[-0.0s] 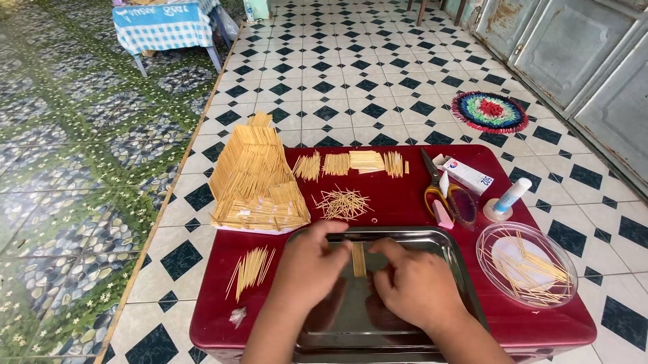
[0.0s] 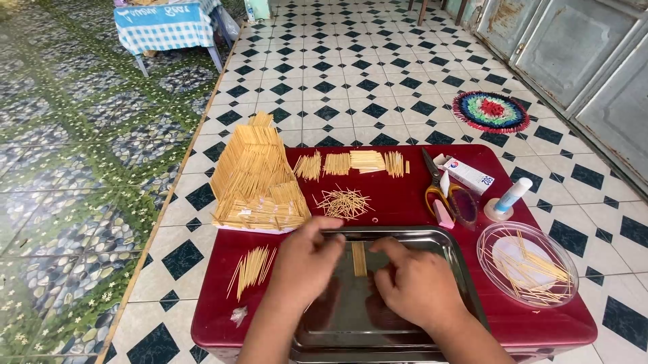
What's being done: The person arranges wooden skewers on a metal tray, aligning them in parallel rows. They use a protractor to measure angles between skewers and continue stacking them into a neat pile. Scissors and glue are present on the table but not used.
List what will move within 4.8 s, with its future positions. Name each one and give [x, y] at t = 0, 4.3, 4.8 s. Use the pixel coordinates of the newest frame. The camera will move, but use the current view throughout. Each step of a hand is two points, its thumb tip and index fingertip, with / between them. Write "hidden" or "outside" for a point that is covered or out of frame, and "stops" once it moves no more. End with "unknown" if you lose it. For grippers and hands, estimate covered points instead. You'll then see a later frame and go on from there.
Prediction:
thin wooden skewer: hidden [412, 212] [418, 243]
right hand: [388, 270]/[375, 250] [417, 231]/[410, 231] [423, 257]/[420, 263]

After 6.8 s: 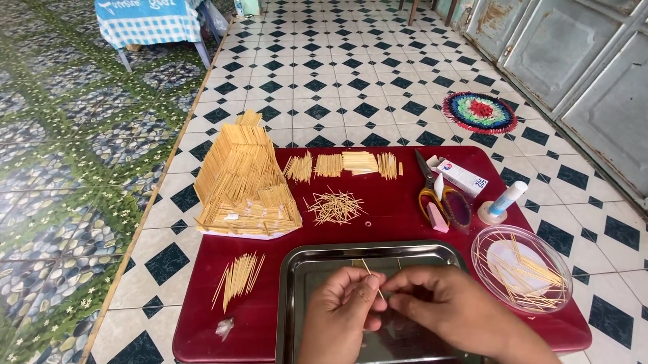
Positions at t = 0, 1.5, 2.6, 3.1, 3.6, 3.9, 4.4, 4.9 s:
thin wooden skewer: [374, 280] [360, 281] [376, 290] [378, 294] [379, 294] [376, 285] [380, 278] [369, 266]
left hand: [377, 278]/[381, 282] [369, 281]/[369, 286] [382, 289]/[387, 291] [384, 292]/[388, 297] [383, 292]/[384, 300] [373, 293]/[375, 291] [377, 286]/[373, 273] [358, 289]/[356, 260]
right hand: [390, 300]/[378, 302] [395, 300]/[374, 289] [375, 327]/[369, 256] [375, 330]/[367, 268] [378, 328]/[367, 267] [385, 302]/[378, 273] [389, 282]/[392, 286] [383, 271]/[385, 275]

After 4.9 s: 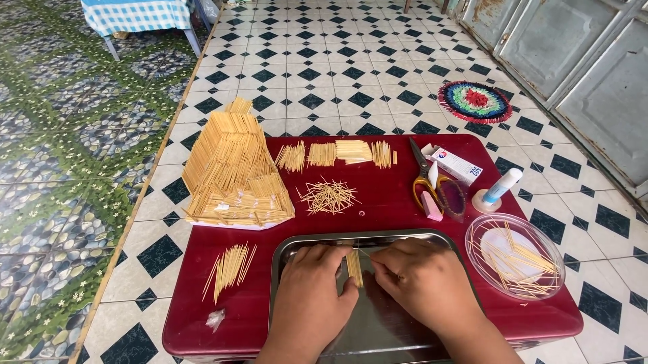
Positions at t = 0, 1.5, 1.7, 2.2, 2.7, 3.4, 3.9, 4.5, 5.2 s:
thin wooden skewer: [362, 255] [361, 269] [361, 269] [361, 270] [360, 270] hidden hidden hidden hidden
left hand: [351, 278]/[349, 249] [351, 295]/[360, 263] [352, 295]/[360, 264] [353, 294]/[358, 265] [354, 293]/[358, 264] [356, 293]/[359, 264] [360, 292]/[358, 265] [360, 295]/[359, 265] [358, 290]/[359, 262]
right hand: [376, 260]/[378, 263] [368, 285]/[375, 284] [367, 284]/[373, 282] [367, 285]/[371, 281] [365, 286]/[368, 282] [368, 288]/[369, 284] [368, 289]/[369, 285] [368, 288]/[369, 285] [377, 301]/[376, 302]

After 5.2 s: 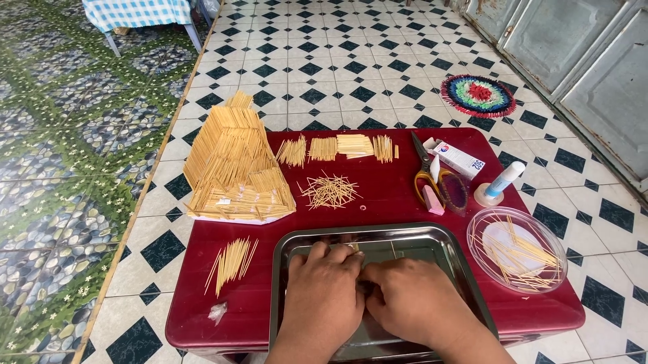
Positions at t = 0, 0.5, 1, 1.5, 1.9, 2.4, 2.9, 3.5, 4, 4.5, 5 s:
left hand: [359, 284]/[360, 256] [354, 284]/[359, 255] [349, 283]/[355, 263] [346, 285]/[357, 271] [342, 280]/[355, 279] [344, 292]/[356, 284] [343, 298]/[356, 287] [349, 302]/[359, 287] [351, 300]/[361, 273] [350, 302]/[362, 270] [352, 303]/[359, 275]
right hand: [378, 295]/[376, 295] [383, 290]/[374, 286] [381, 295]/[363, 280] [382, 295]/[372, 288] [384, 270]/[361, 249] [378, 268]/[364, 251] [376, 267]/[354, 242] [377, 268]/[356, 244] [375, 268]/[358, 249] [417, 243]/[386, 228] [385, 260]/[358, 246]

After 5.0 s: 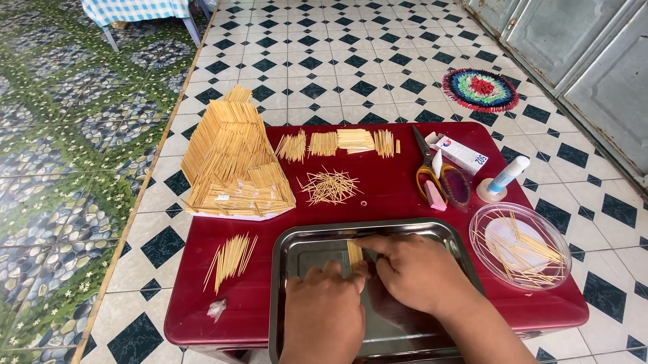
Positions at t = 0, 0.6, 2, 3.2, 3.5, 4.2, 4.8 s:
clear purple plastic protractor: [457, 187] [457, 187] [457, 187] [457, 187] [457, 186] [418, 207] [396, 308]
left hand: [352, 300]/[359, 272] [351, 296]/[358, 275] [343, 297]/[358, 294] [288, 254]/[276, 228] [288, 257]/[279, 228] [346, 250]/[336, 212] [388, 311]/[391, 335]
right hand: [386, 257]/[359, 242] [378, 259]/[359, 244] [379, 259]/[359, 246] [494, 209]/[492, 203] [455, 215]/[461, 181] [450, 215]/[442, 204] [448, 251]/[420, 244]

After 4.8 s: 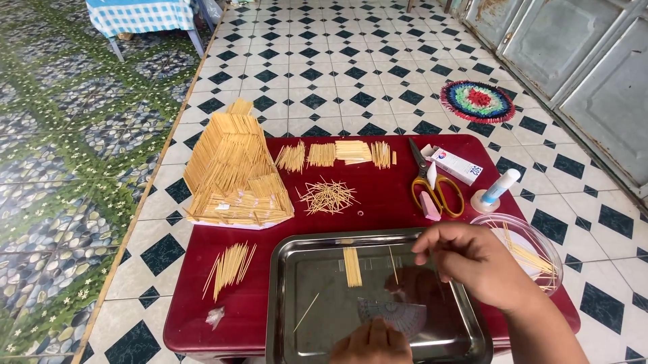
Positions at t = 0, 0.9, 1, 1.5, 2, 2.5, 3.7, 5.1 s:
clear purple plastic protractor: [392, 316] [378, 300] [380, 299] [376, 300] [375, 300] [375, 300] [375, 300] [375, 282]
left hand: [384, 319]/[387, 343] [376, 308]/[379, 316] [378, 305]/[381, 319] [369, 311]/[376, 319] [372, 310]/[376, 315] [372, 305]/[375, 315] [362, 318]/[373, 313] [366, 277]/[366, 274]
right hand: [442, 260]/[415, 253] [427, 252]/[408, 251] [427, 252]/[408, 251] [426, 252]/[408, 252] [426, 253]/[408, 252] [426, 253]/[408, 253] [424, 254]/[406, 254] [387, 280]/[381, 266]

